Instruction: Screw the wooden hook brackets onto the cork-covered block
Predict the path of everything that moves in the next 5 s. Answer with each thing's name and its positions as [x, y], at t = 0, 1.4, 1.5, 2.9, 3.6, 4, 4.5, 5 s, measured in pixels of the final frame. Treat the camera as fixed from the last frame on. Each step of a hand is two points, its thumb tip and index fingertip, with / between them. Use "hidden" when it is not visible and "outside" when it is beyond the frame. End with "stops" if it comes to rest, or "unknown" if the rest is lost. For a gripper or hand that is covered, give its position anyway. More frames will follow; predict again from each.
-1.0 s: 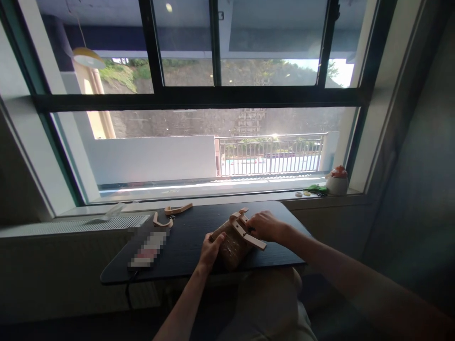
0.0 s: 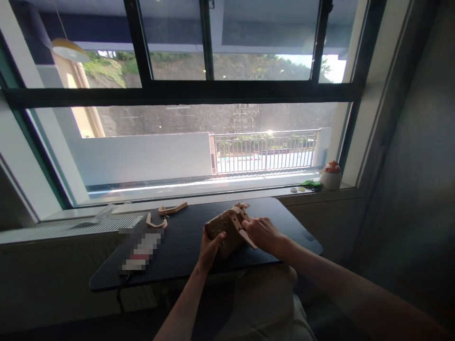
left hand: [224, 232]/[216, 223] [227, 236]/[226, 231] stops
right hand: [250, 229]/[247, 229] [250, 233]/[253, 234] [249, 231]/[254, 233] [249, 234]/[252, 237] [259, 234]/[253, 230] [257, 230]/[258, 233] [257, 235]/[256, 233] [257, 232]/[256, 226]

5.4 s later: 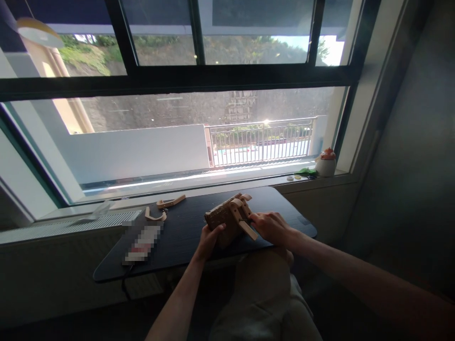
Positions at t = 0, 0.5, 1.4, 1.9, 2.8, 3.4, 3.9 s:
cork-covered block with wooden hooks: [227, 223] [228, 223] [227, 224] [228, 224] [228, 223] [227, 223] [231, 234]
black-handled screwdriver: [253, 221] hidden hidden [257, 217] [257, 219] [255, 213] [235, 217]
right hand: [254, 222]/[253, 221] [255, 217]/[252, 218] [250, 222]/[250, 222] [255, 220]/[256, 215] [257, 223]/[255, 216] [252, 210]/[256, 213] [229, 210]/[233, 210]

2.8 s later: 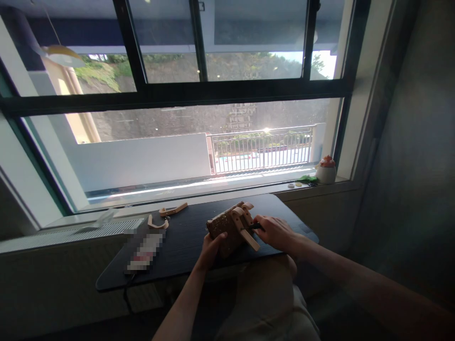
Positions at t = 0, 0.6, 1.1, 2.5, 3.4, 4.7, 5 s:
cork-covered block with wooden hooks: [229, 231] [229, 231] [233, 243] [235, 241] stops
black-handled screwdriver: [257, 226] [255, 221] [236, 224] stops
left hand: [226, 234]/[226, 230] [225, 233]/[226, 230] [224, 233]/[225, 230] [238, 232]/[241, 236] stops
right hand: [258, 230]/[255, 224] [252, 218]/[256, 221] [230, 218]/[234, 217] stops

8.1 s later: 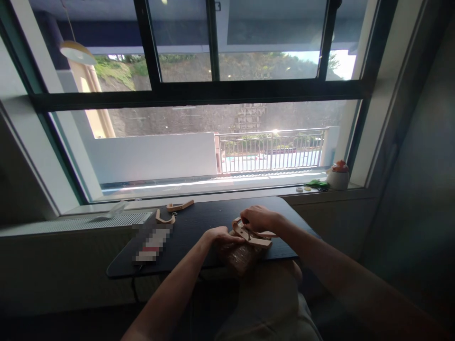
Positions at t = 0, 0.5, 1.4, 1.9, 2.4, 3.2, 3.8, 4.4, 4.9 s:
cork-covered block with wooden hooks: [244, 251] [252, 251] [235, 234] [237, 243] [239, 249] stops
black-handled screwdriver: [248, 226] [257, 230] [251, 227] [251, 235] [265, 244] [260, 241] stops
left hand: [236, 242]/[229, 241] [245, 238]/[241, 240] [228, 237]/[226, 227] [232, 249]/[232, 237] [232, 252]/[233, 241] stops
right hand: [247, 227]/[244, 223] [254, 227]/[254, 227] [255, 229]/[252, 229] [258, 239]/[255, 242] [263, 242]/[259, 242] [257, 245]/[257, 240] [261, 242]/[263, 242] [264, 244]/[263, 245] [262, 241]/[260, 237]

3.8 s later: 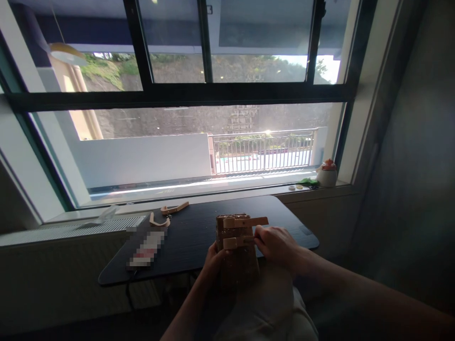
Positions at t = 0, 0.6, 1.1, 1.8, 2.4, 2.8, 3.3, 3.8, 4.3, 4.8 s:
black-handled screwdriver: [257, 239] [255, 239] [254, 236] [257, 233] [261, 236] [256, 239] [256, 234] [269, 237] [272, 234] [271, 239]
left hand: [230, 251]/[231, 242] [230, 252]/[231, 242] [231, 250]/[231, 241] [230, 250]/[232, 241] [230, 250]/[231, 243] [231, 252]/[231, 243] [231, 251]/[231, 242] [227, 247]/[226, 241] [226, 250]/[222, 241] [229, 248]/[226, 241]
right hand: [257, 240]/[259, 240] [260, 242]/[259, 242] [258, 239]/[256, 235] [256, 236]/[256, 230] [260, 237]/[262, 236] [256, 241]/[259, 244] [258, 239]/[257, 239] [269, 235]/[272, 245] [266, 236]/[266, 240] [265, 239]/[265, 244]

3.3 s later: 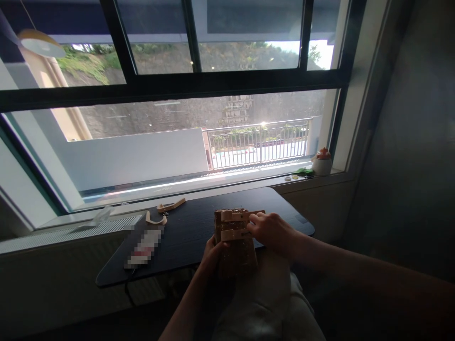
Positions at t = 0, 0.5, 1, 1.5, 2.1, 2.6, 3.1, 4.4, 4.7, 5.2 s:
cork-covered block with wooden hooks: [235, 242] [230, 239] [231, 238] [232, 238] [226, 234] [227, 231] [228, 222] [225, 229] [224, 230] [222, 229]
black-handled screwdriver: [252, 225] [265, 228] [267, 225] [267, 229] [258, 227] [257, 211] [250, 220] [232, 223] stops
left hand: [227, 244]/[228, 235] [223, 241]/[223, 234] [222, 243]/[219, 235] [225, 241]/[223, 235] [211, 232]/[207, 231] [202, 241]/[202, 234] [211, 216]/[209, 211] [216, 230]/[214, 225] stops
right hand: [254, 231]/[253, 231] [264, 226]/[268, 236] [261, 228]/[262, 231] [261, 230]/[261, 235] [258, 229]/[255, 226] [256, 215]/[253, 217] [250, 220]/[247, 220] [233, 227]/[236, 229] [236, 226]/[233, 230] [228, 224]/[230, 227]

